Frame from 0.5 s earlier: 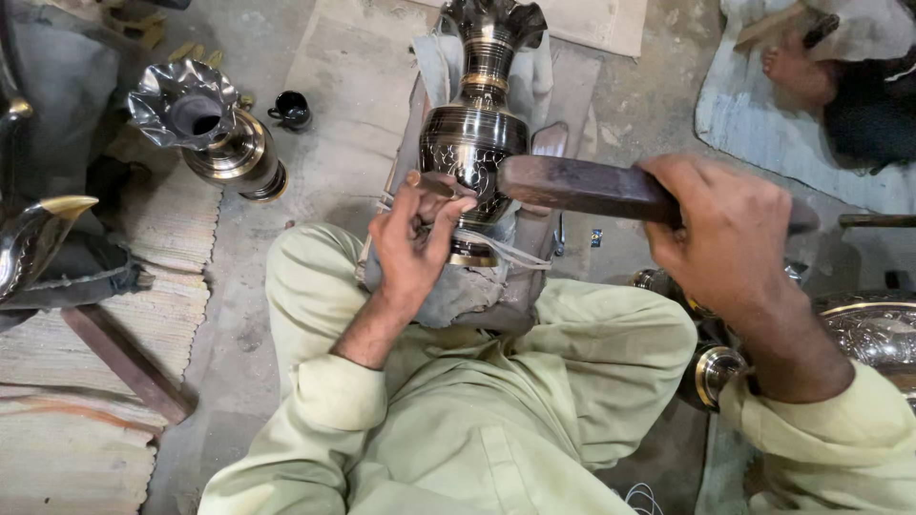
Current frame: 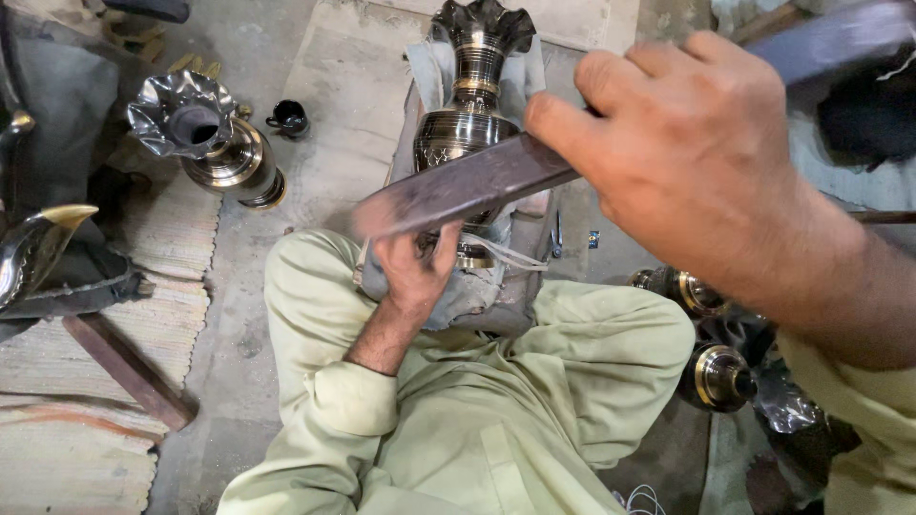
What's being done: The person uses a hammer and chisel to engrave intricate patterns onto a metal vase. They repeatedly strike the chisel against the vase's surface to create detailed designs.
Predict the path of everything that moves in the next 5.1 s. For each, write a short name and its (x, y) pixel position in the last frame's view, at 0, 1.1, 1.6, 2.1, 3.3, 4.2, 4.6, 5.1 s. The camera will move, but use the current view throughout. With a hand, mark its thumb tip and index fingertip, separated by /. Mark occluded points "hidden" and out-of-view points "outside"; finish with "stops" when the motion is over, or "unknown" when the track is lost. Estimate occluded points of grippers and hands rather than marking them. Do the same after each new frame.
dark wooden mallet bar: (637, 126) (682, 115) (711, 147) (708, 201) (697, 201) (678, 260) (666, 270) (649, 263)
small chisel with brown handle: hidden hidden (465, 194) (513, 184) (540, 197) (566, 205) (565, 218) (497, 172)
left hand: (454, 215)/(439, 200) (467, 202)/(452, 190) (476, 206)/(470, 190) (487, 205)/(512, 179) (513, 216)/(533, 190) (534, 219)/(561, 199) (525, 220)/(561, 208) (518, 196)/(502, 168)
right hand: (578, 138)/(554, 123) (616, 120)/(589, 99) (677, 159)/(667, 125) (694, 224)/(692, 179) (665, 208)/(691, 183) (649, 263)/(675, 256) (654, 278)/(674, 253) (623, 271)/(643, 250)

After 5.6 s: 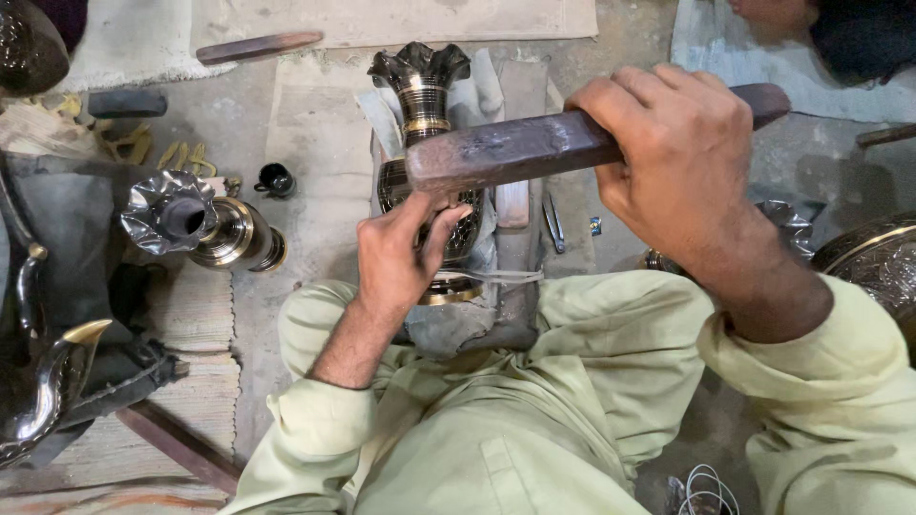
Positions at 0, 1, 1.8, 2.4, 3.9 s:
dark wooden mallet bar: (601, 133) (657, 151) (693, 179) (631, 230) (643, 120)
small chisel with brown handle: (449, 186) (486, 189) (508, 185) (440, 156) (471, 181)
left hand: (460, 212)/(441, 199) (476, 216)/(471, 193) (487, 213)/(501, 175) (452, 188)/(436, 152) (465, 204)/(455, 190)
right hand: (600, 140)/(583, 115) (618, 169)/(647, 135) (641, 194)/(666, 180) (623, 240)/(619, 209) (640, 137)/(629, 110)

